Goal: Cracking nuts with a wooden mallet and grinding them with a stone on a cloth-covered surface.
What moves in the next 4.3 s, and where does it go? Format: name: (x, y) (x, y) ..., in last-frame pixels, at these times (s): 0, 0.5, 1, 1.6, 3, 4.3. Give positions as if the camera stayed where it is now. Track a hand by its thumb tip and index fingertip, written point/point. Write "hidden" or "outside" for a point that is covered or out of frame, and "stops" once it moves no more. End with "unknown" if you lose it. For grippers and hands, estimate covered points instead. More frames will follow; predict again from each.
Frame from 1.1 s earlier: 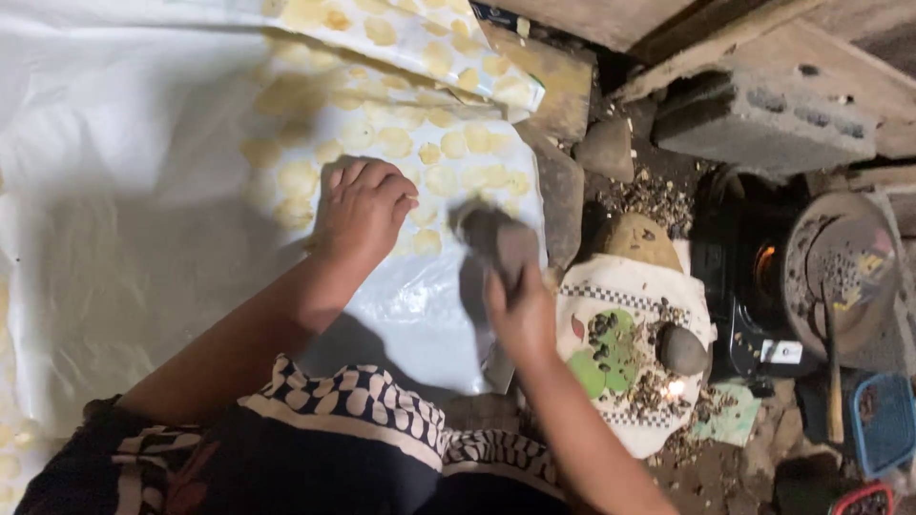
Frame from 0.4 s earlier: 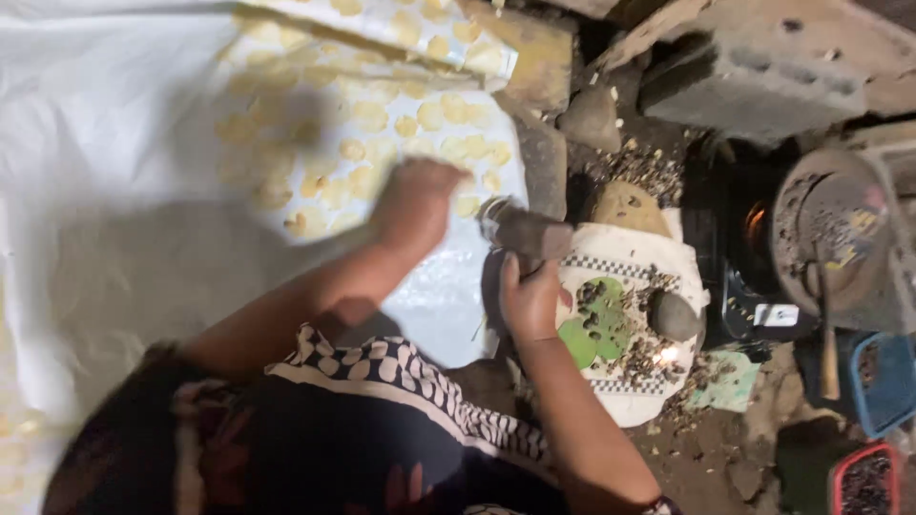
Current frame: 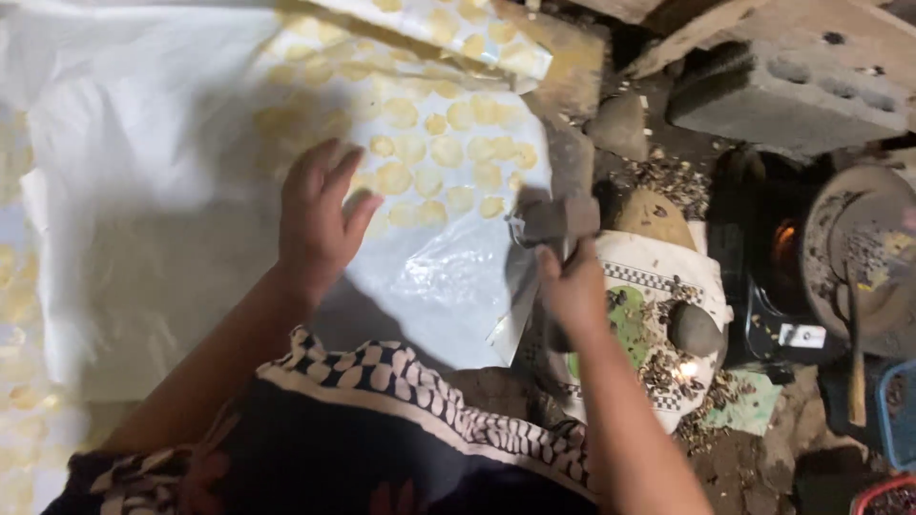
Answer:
dark block-headed mallet: (555, 222) (546, 222) (603, 201) (562, 196) (522, 258) (490, 250)
left hand: (382, 196)/(364, 155) (364, 180)/(368, 171) (526, 178)/(527, 175) (326, 147)/(334, 134) (425, 206)/(435, 180) (412, 205)/(416, 172)
right hand: (539, 251)/(564, 247) (528, 249)/(558, 244) (579, 233)/(604, 233) (546, 223)/(585, 211) (503, 280)/(536, 289) (475, 276)/(503, 276)

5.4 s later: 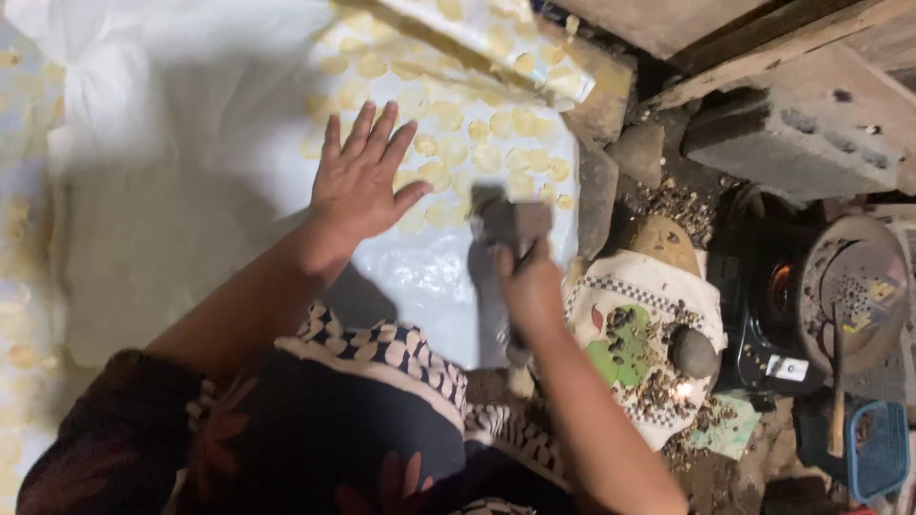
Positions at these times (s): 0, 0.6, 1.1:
dark block-headed mallet: (514, 225) (510, 241) (475, 231)
white plastic sheet with flattened yellow chips: (312, 186) (308, 175) (349, 118)
left hand: (428, 182)/(405, 122) (452, 197)/(456, 120) (465, 126)/(459, 58)
right hand: (498, 251)/(523, 255) (506, 272)/(527, 276) (476, 272)/(507, 234)

